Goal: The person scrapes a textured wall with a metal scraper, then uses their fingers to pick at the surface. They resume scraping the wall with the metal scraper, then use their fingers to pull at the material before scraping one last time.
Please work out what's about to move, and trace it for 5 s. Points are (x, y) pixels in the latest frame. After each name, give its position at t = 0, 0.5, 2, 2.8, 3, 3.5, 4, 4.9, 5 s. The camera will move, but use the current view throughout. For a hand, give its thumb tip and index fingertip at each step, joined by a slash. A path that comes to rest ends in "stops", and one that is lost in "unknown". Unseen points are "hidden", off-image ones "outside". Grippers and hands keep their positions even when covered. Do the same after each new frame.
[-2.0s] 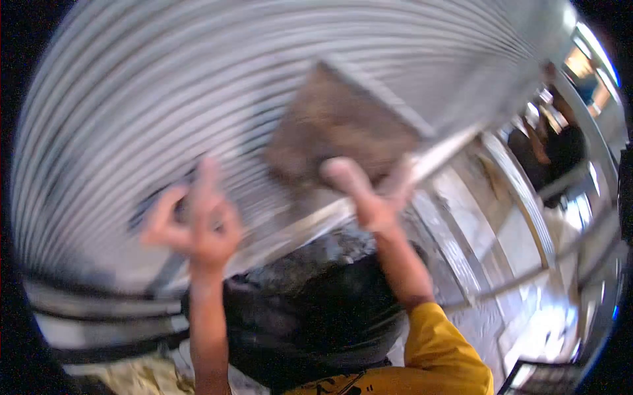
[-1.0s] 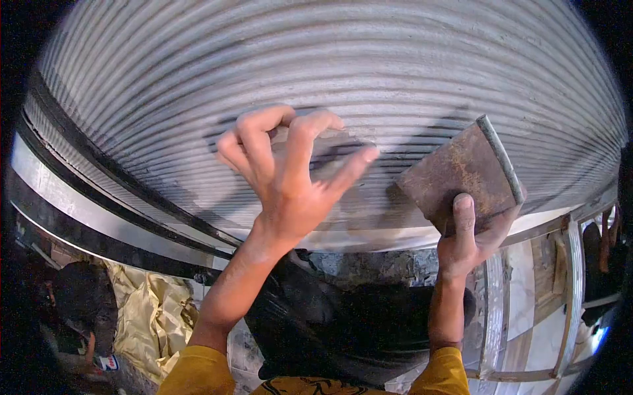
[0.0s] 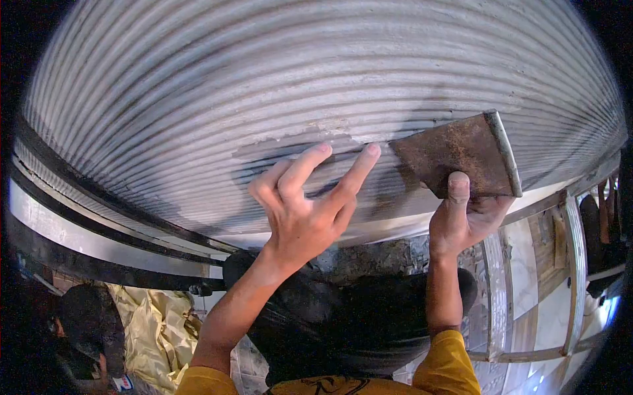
rusty metal scraper: (460, 156) (461, 173) (460, 165) (273, 259) (222, 251) (218, 219) (218, 215) stops
left hand: (343, 187)/(368, 159) (344, 183)/(374, 157) (310, 210)/(324, 179) (229, 239)/(237, 227) (200, 230)/(206, 215) (205, 225)/(215, 213) (206, 219)/(216, 204) (203, 222)/(211, 209) (205, 218)/(217, 207)
right hand: (457, 173)/(497, 162) (439, 185)/(495, 185) (472, 189)/(488, 173) (270, 275)/(298, 257) (255, 263)/(287, 233) (252, 212)/(255, 171) (256, 211)/(258, 165) (253, 205)/(262, 166) (255, 204)/(261, 164)

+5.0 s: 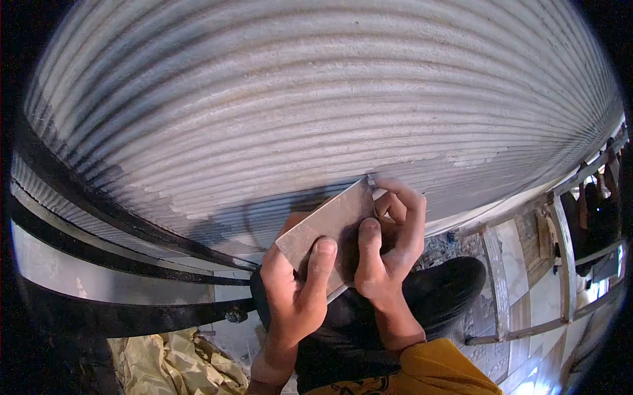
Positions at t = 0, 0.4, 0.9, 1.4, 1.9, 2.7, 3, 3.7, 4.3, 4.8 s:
rusty metal scraper: (331, 232) (351, 236) (344, 249) (360, 217) (364, 213) (376, 203) (371, 211) (373, 219) (380, 224) (372, 218)
left hand: (325, 242)/(328, 228) (347, 240)/(349, 220) (334, 255)/(337, 237) (349, 226)/(348, 208) (356, 226)/(342, 202) (370, 212)/(363, 193) (368, 220)/(358, 202) (371, 227)/(361, 209) (377, 231)/(369, 214) (369, 231)/(355, 207)
right hand: (372, 222)/(383, 183) (383, 223)/(390, 187) (397, 227)/(418, 196) (392, 194)/(402, 187) (397, 186)/(406, 185) (402, 179)/(412, 176) (401, 186)/(408, 184) (406, 183)/(405, 169) (408, 188)/(411, 174) (400, 185)/(404, 167)

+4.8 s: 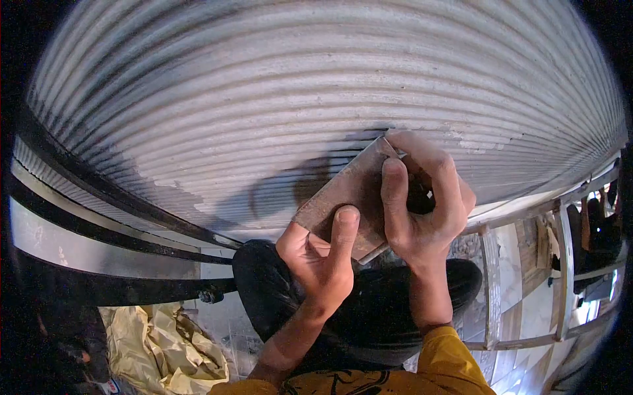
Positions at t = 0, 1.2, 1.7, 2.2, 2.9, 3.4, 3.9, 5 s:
rusty metal scraper: (353, 197) (363, 200) (361, 203) (360, 205) (355, 206) (352, 215) (289, 274) (289, 277)
left hand: (348, 214)/(337, 183) (359, 211)/(352, 195) (358, 212)/(353, 198) (356, 214)/(353, 200) (357, 217)/(349, 193) (347, 224)/(339, 213) (277, 276)/(276, 269) (277, 280)/(274, 273)
right hand: (391, 159)/(397, 135) (402, 162)/(406, 142) (400, 161)/(402, 140) (400, 159)/(399, 136) (403, 163)/(396, 135) (408, 161)/(416, 153) (384, 135)/(392, 151) (348, 204)/(355, 191)

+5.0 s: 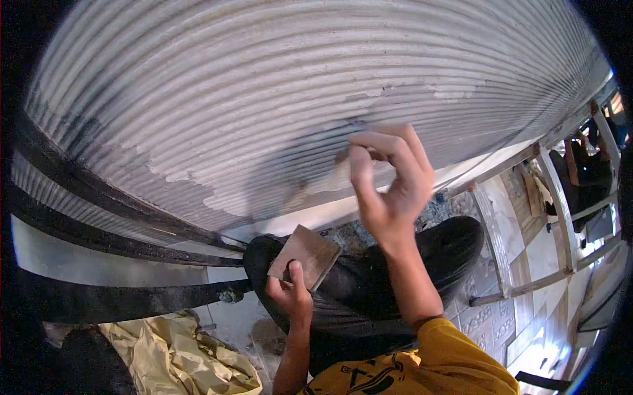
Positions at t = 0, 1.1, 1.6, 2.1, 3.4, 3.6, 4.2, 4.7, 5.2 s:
rusty metal scraper: (305, 257) (419, 126) (419, 118) (416, 119) (415, 117) (414, 117) (416, 128) (423, 111) (426, 68)
left hand: (295, 262)/(289, 257) (386, 152)/(383, 113) (389, 154)/(382, 113) (388, 152)/(376, 111) (337, 128)/(355, 108) (338, 128)/(356, 109) (343, 131)/(364, 119) (344, 128)/(358, 112) (345, 128)/(359, 112)
right hand: (357, 155)/(362, 139) (418, 138)/(436, 107) (412, 119)/(420, 113) (408, 123)/(417, 113) (413, 118)/(423, 104) (413, 119)/(422, 104) (414, 132)/(420, 111) (423, 113)/(430, 92) (432, 79)/(422, 57)

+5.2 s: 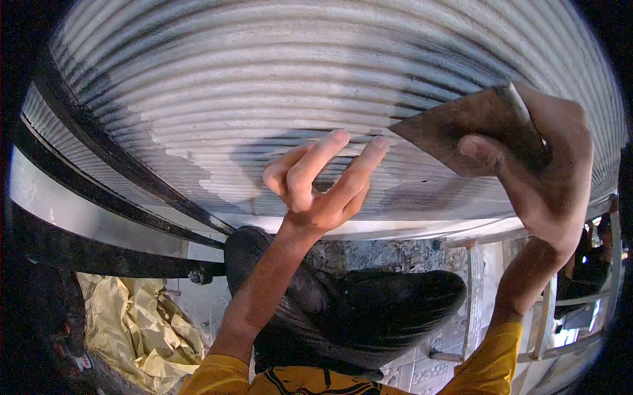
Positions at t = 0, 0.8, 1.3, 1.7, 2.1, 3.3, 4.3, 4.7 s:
rusty metal scraper: (470, 130) (462, 118) (469, 121) (468, 117) (463, 119) (463, 124) (456, 166) (432, 179)
left hand: (362, 159)/(382, 149) (361, 160)/(381, 148) (358, 162)/(381, 153) (357, 160)/(384, 149) (351, 161)/(384, 149) (350, 162)/(385, 147) (354, 164)/(359, 142) (353, 196)/(343, 135)
right hand: (471, 145)/(470, 116) (486, 132)/(481, 69) (478, 154)/(461, 90) (493, 136)/(486, 73) (485, 137)/(483, 74) (487, 137)/(484, 79) (463, 163)/(472, 139) (441, 171)/(451, 154)

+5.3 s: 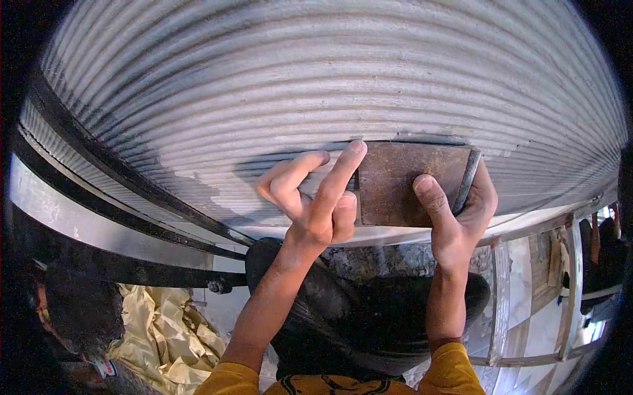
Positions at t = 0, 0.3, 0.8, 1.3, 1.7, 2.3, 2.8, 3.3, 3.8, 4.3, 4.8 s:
rusty metal scraper: (413, 184) (412, 188) (444, 208) (477, 221) (466, 198) (413, 177) (413, 183) (408, 185) (438, 174) (479, 201) (445, 195)
left hand: (349, 196)/(358, 150) (351, 204)/(355, 154) (352, 154)/(341, 135) (367, 145)/(360, 132) (346, 143)/(344, 144) (338, 171)/(340, 138) (340, 173)/(341, 140) (343, 176)/(346, 147) (335, 156)/(331, 143) (340, 150)/(334, 149) (356, 155)/(343, 144)
right hand: (418, 175)/(434, 157) (418, 179)/(432, 165) (454, 199)/(465, 189) (492, 212)/(499, 202) (483, 189)/(492, 183) (428, 165)/(440, 150) (426, 174)/(436, 159) (420, 180)/(432, 165) (444, 170)/(462, 166) (492, 198)/(503, 191) (454, 196)/(468, 183)

